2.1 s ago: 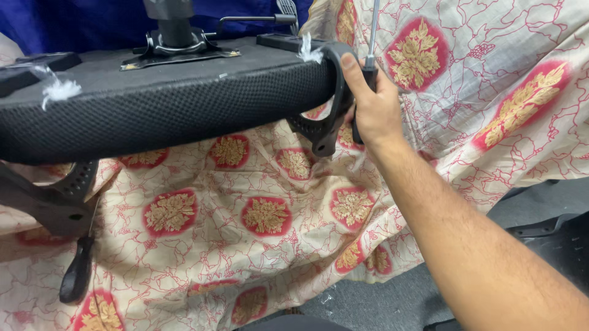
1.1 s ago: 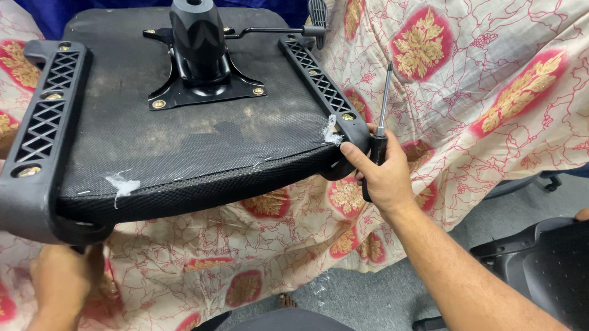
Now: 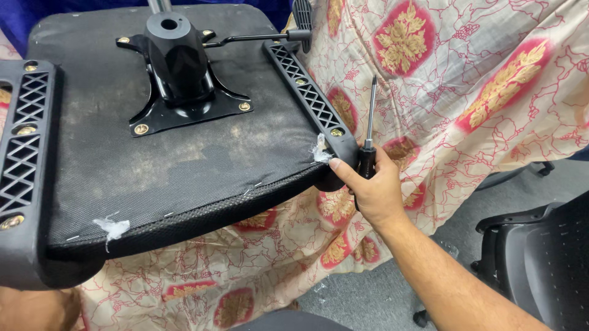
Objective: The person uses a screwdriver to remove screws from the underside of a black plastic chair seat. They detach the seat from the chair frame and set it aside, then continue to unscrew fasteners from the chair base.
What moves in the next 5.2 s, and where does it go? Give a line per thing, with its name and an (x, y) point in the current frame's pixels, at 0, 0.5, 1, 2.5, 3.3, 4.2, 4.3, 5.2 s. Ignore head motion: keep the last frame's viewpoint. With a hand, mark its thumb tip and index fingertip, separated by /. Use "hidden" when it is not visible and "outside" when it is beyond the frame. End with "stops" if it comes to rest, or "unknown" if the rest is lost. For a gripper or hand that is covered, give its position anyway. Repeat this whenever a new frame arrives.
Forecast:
black office chair seat with armrests and gas lift: (175, 127) (171, 144) (175, 154) stops
black-handled screwdriver: (367, 153) (362, 160) (312, 123) (275, 51) (251, 53) (247, 37) (254, 40) (258, 43)
left hand: (34, 254)/(12, 255) (30, 224)/outside (170, 118)/(110, 80) (254, 140)/(248, 137) (244, 142)/(239, 139) (250, 140)/(242, 138) stops
right hand: (334, 163)/(346, 158) (341, 171)/(349, 150) (318, 137)/(329, 110) (248, 33)/outside outside outside/(242, 15) outside/(244, 14) outside/(255, 10)

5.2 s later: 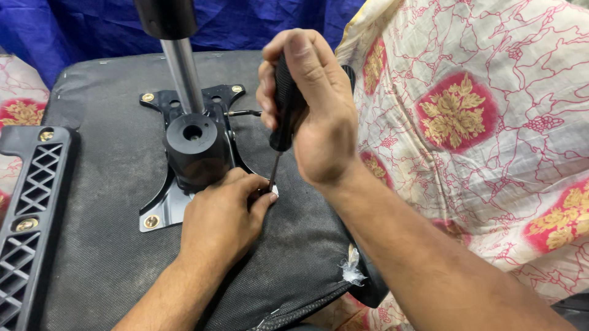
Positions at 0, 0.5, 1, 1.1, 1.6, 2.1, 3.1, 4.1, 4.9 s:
black-handled screwdriver: (284, 120) (275, 126) (278, 121) (267, 123) (254, 124) (275, 121) (277, 115) (276, 119) (264, 116)
right hand: (323, 42)/(286, 76) (293, 44)/(258, 79) (298, 47)/(266, 76) (280, 52)/(252, 76) (282, 56)/(256, 81) (302, 41)/(264, 72) (299, 44)/(275, 49) (293, 39)/(261, 51) (278, 48)/(252, 43)

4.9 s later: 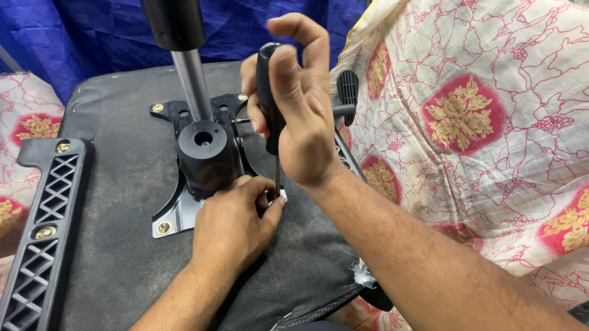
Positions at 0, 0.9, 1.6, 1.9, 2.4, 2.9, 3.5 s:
right hand: (285, 54)/(259, 50) (292, 59)/(271, 52) (287, 67)/(264, 66) (291, 66)/(275, 56) (286, 50)/(257, 42) (273, 59)/(260, 44) (288, 57)/(264, 54)

